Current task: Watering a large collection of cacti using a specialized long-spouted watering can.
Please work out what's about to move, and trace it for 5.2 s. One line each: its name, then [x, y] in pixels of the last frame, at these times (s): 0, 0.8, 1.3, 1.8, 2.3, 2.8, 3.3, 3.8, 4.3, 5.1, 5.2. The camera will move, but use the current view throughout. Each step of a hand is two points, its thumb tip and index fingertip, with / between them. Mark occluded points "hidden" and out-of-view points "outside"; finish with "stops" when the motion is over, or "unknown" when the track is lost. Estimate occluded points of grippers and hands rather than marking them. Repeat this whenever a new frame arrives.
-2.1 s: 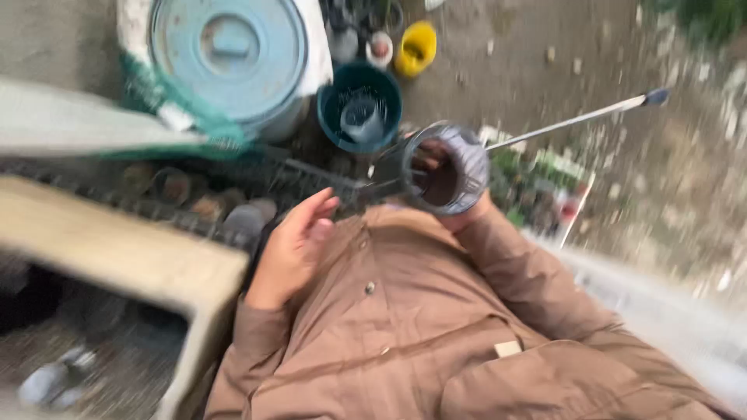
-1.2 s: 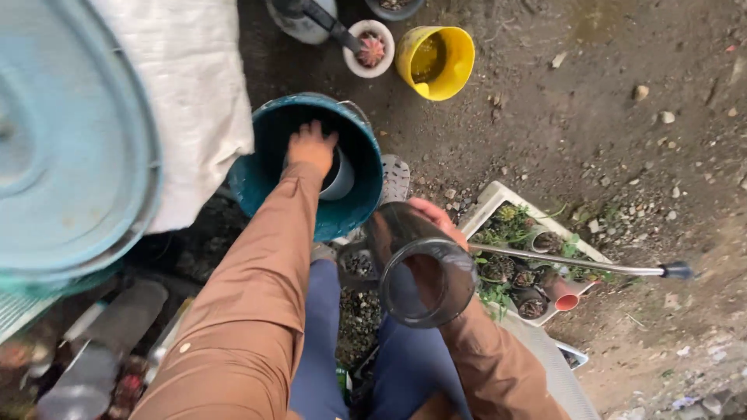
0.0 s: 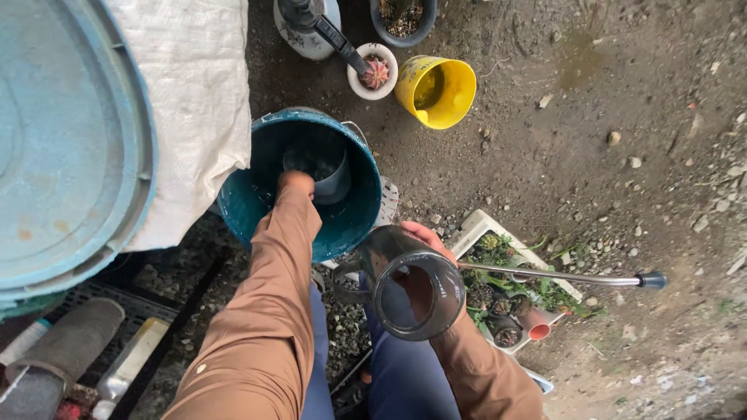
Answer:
dark translucent long-spouted watering can: [410, 282] [427, 318] [466, 243] [424, 281] [418, 302] [408, 304] [404, 318] [392, 312] [390, 325] [464, 277] [477, 281]
translucent plastic measuring jug: [316, 167] [300, 192] [276, 341] outside outside outside outside outside outside [299, 272] [303, 236]
small dark spout nozzle: [651, 280] outside outside outside outside outside outside outside [740, 246] outside outside
left hand: [317, 190]/[315, 192] [285, 222]/[298, 227] [198, 402]/[209, 370] outside unknown
right hand: [428, 239]/[408, 224] [443, 290]/[424, 252] [495, 215]/[471, 206] [491, 215]/[437, 215] [499, 238]/[439, 234] [488, 237]/[431, 239] [479, 250]/[427, 256] [464, 246]/[415, 249] [456, 260]/[409, 260] [521, 228]/[477, 213] [527, 238]/[483, 226]

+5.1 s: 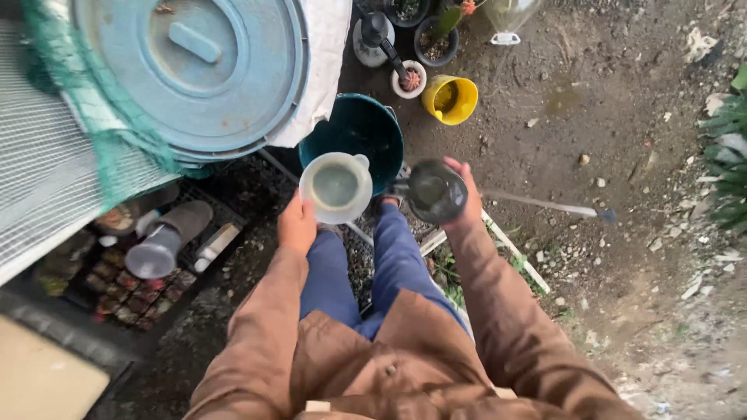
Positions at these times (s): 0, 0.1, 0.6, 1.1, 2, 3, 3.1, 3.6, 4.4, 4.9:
dark translucent long-spouted watering can: [435, 192] [443, 198] [426, 229] [391, 250] outside outside outside outside outside outside
translucent plastic measuring jug: [336, 187] [338, 174] [346, 170] [331, 183] hidden hidden hidden hidden hidden hidden
small dark spout nozzle: [607, 216] [611, 224] [587, 235] [611, 188] hidden hidden hidden hidden outside outside
left hand: [310, 197]/[308, 185] [315, 187]/[313, 180] [325, 177]/[320, 180] [323, 201]/[324, 200] outside outside outside outside outside outside
right hand: [469, 163]/[447, 156] [473, 172]/[451, 166] [448, 196]/[428, 194] [406, 205]/[381, 208] outside outside outside outside outside outside

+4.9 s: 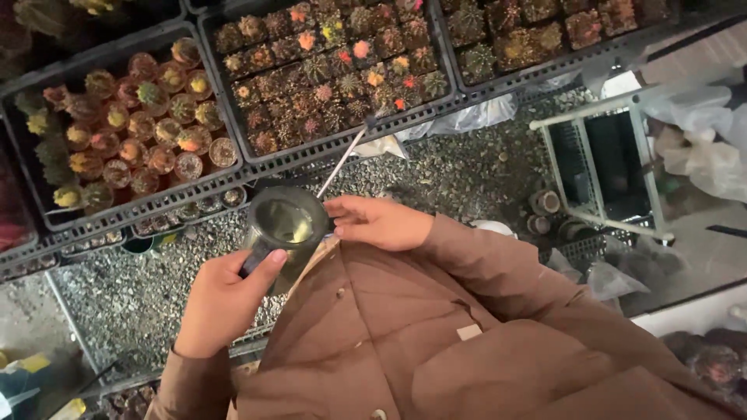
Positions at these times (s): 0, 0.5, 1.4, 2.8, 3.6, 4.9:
dark translucent long-spouted watering can: [287, 231] [306, 227] [330, 208] [318, 206] [77, 316] outside
small dark spout nozzle: [370, 123] [393, 118] [418, 104] [408, 93] [40, 138] outside
left hand: [279, 254]/[265, 288] [296, 252]/[280, 284] [323, 232]/[307, 262] [307, 233]/[293, 264] [68, 358]/[89, 379] outside
right hand: [340, 231]/[322, 208] [352, 237]/[328, 221] [375, 224]/[348, 208] [359, 223]/[334, 210] [175, 301]/[169, 290] [131, 146]/[110, 133]

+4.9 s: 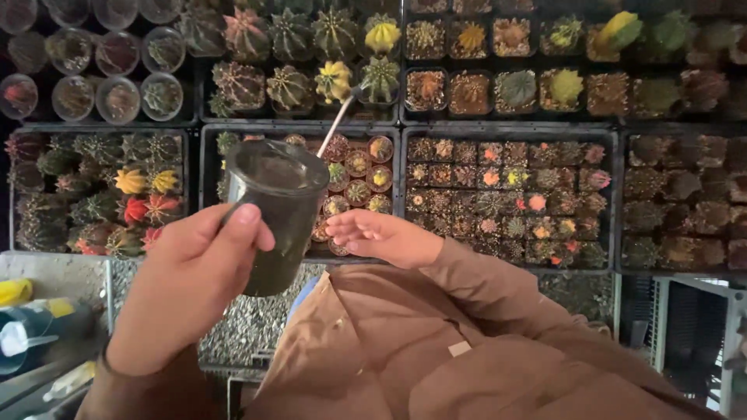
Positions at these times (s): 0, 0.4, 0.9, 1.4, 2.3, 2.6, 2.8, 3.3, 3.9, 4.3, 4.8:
dark translucent long-spouted watering can: [274, 216] [280, 208] [243, 224] [263, 225] [246, 238] [222, 245] [195, 243] [148, 225] [177, 222] [227, 225] [213, 235]
small dark spout nozzle: [356, 91] [372, 90] [342, 108] [358, 110] [310, 110] [298, 122] [269, 120] [218, 130] [266, 131] [312, 114] [281, 110]
left hand: [251, 215]/[264, 250] [249, 208]/[262, 244] [210, 218]/[225, 253] [232, 225]/[244, 256] [221, 235]/[238, 263] [192, 238]/[209, 267] [172, 235]/[188, 264] [127, 207]/[144, 237] [155, 209]/[168, 240] [201, 218]/[214, 250] [178, 226]/[203, 251]
right hand: [351, 247]/[331, 225] [344, 251]/[317, 218] [319, 276]/[290, 215] [332, 276]/[300, 222] [329, 272]/[302, 230] [301, 286]/[277, 238] [281, 294]/[261, 243] [241, 299]/[233, 246] [259, 282]/[249, 231] [311, 263]/[285, 217] [321, 256]/[289, 222]

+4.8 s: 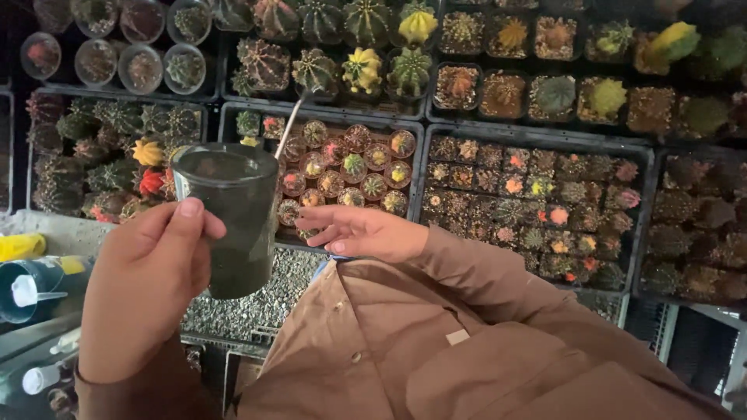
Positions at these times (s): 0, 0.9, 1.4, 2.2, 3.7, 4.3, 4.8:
dark translucent long-spouted watering can: [228, 218] [167, 217] [170, 239] [180, 281] [219, 325] [229, 324] [219, 333]
small dark spout nozzle: [307, 94] [237, 90] [239, 87] [230, 102] [317, 149] hidden hidden
left hand: [193, 206]/[217, 233] [145, 220]/[151, 251] [146, 267]/[148, 290] [72, 319]/[110, 306] [263, 262]/[274, 275] [263, 270]/[268, 285] [255, 276]/[261, 289]
right hand: [334, 248]/[303, 209] [274, 250]/[267, 215] [236, 187]/[225, 173] [207, 208]/[200, 221] [332, 137]/[315, 155] [301, 133]/[334, 174] [394, 125]/[386, 133]

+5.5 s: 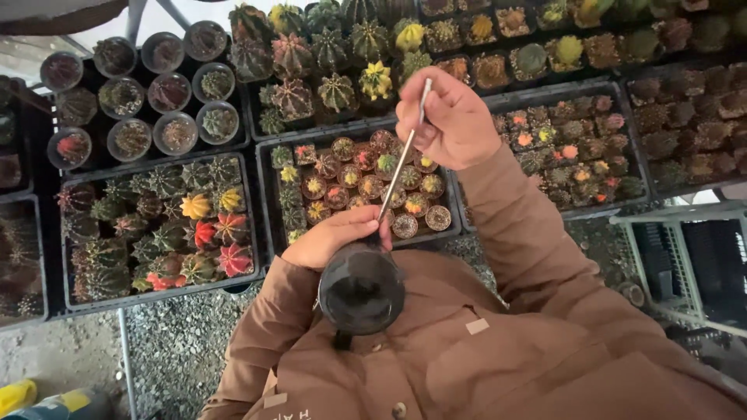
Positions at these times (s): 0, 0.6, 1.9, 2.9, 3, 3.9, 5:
dark translucent long-spouted watering can: [362, 288] [358, 271] [311, 224] [286, 230] [278, 234] [217, 248] [212, 236]
left hand: [375, 218]/[384, 233] [358, 214]/[373, 215] [314, 248]/[317, 275] [284, 250]/[293, 281] [275, 252]/[284, 281] [210, 265]/[218, 291] [206, 250]/[215, 282]
right hand: [435, 94]/[410, 87] [379, 137]/[365, 147] [351, 201]/[336, 191] [343, 220]/[322, 199] [339, 224]/[319, 204] [289, 245]/[279, 222] [298, 235]/[291, 224]

